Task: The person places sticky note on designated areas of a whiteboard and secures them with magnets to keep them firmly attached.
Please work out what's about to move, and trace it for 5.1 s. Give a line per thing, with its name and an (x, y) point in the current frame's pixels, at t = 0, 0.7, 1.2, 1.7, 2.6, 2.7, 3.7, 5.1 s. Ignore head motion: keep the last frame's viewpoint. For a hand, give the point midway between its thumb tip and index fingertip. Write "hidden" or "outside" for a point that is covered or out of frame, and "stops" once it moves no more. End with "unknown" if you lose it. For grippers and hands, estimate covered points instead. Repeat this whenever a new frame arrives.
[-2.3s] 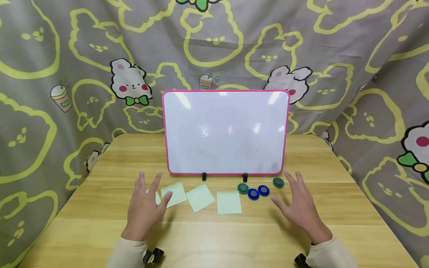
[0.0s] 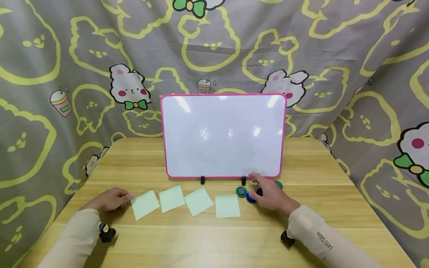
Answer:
pale green sticky note: (145, 204) (147, 204) (150, 198) (152, 195) (159, 188) (160, 186) (173, 182) (179, 157)
left hand: (128, 202) (133, 202) (135, 201) (137, 194) (144, 186) (145, 185) (156, 178) (166, 151)
right hand: (249, 185) (246, 192) (246, 195) (245, 196) (244, 198) (244, 197) (244, 195) (244, 193)

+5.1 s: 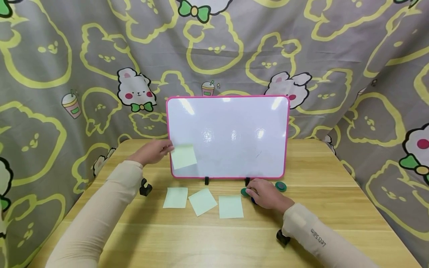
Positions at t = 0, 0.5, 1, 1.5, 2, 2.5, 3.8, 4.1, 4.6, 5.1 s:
pale green sticky note: (184, 156) (187, 149) (190, 144) (189, 139) (188, 135) (189, 133) (189, 128) (188, 126) (188, 122) (190, 120)
round green magnet: (246, 192) (245, 184) (242, 173) (234, 158) (230, 140) (222, 132) (206, 117) (203, 115) (194, 114) (193, 110)
left hand: (170, 151) (176, 145) (177, 139) (177, 134) (176, 129) (177, 126) (178, 120) (178, 118) (178, 112) (180, 111)
right hand: (247, 193) (246, 187) (244, 176) (236, 160) (233, 141) (224, 132) (209, 118) (204, 116) (195, 114) (193, 111)

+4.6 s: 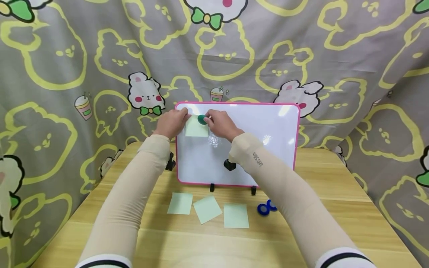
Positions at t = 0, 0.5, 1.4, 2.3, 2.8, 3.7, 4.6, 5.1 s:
left hand: (187, 117) (189, 115) (190, 115) (186, 108) (186, 114) (187, 119) (185, 131) (183, 145)
right hand: (204, 120) (202, 116) (201, 112) (202, 112) (202, 112) (211, 120) (236, 136) (249, 151)

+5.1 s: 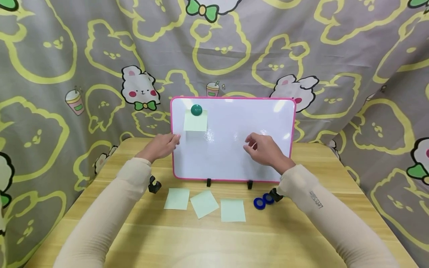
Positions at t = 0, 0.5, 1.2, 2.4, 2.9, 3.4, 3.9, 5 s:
pale green sticky note: (177, 199) (177, 199) (177, 199) (177, 199) (182, 200) (184, 196) (179, 191) (184, 172)
left hand: (179, 140) (178, 151) (172, 173) (169, 193) (173, 193) (174, 192) (172, 185) (176, 166)
right hand: (246, 146) (252, 160) (255, 180) (255, 203) (255, 204) (255, 203) (255, 204) (257, 208)

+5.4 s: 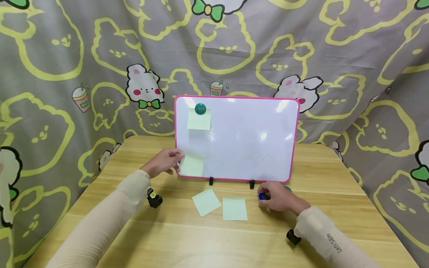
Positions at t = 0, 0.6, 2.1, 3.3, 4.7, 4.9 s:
pale green sticky note: (192, 165) (202, 158) (225, 144) (233, 133) (237, 124) (237, 124)
round blue magnet: (263, 197) (265, 183) (262, 152) (259, 140) (250, 135) (246, 132)
left hand: (183, 159) (193, 152) (216, 138) (224, 129) (229, 117) (231, 117)
right hand: (260, 201) (260, 186) (259, 153) (256, 139) (247, 136) (244, 133)

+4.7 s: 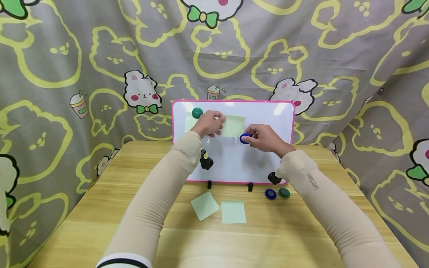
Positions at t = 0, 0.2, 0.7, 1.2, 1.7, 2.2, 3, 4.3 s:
round blue magnet: (246, 138) (242, 135) (236, 125) (235, 120) (234, 117) (233, 115) stops
right hand: (243, 139) (240, 135) (235, 125) (235, 121) (233, 117) (234, 114) (235, 112) (236, 111)

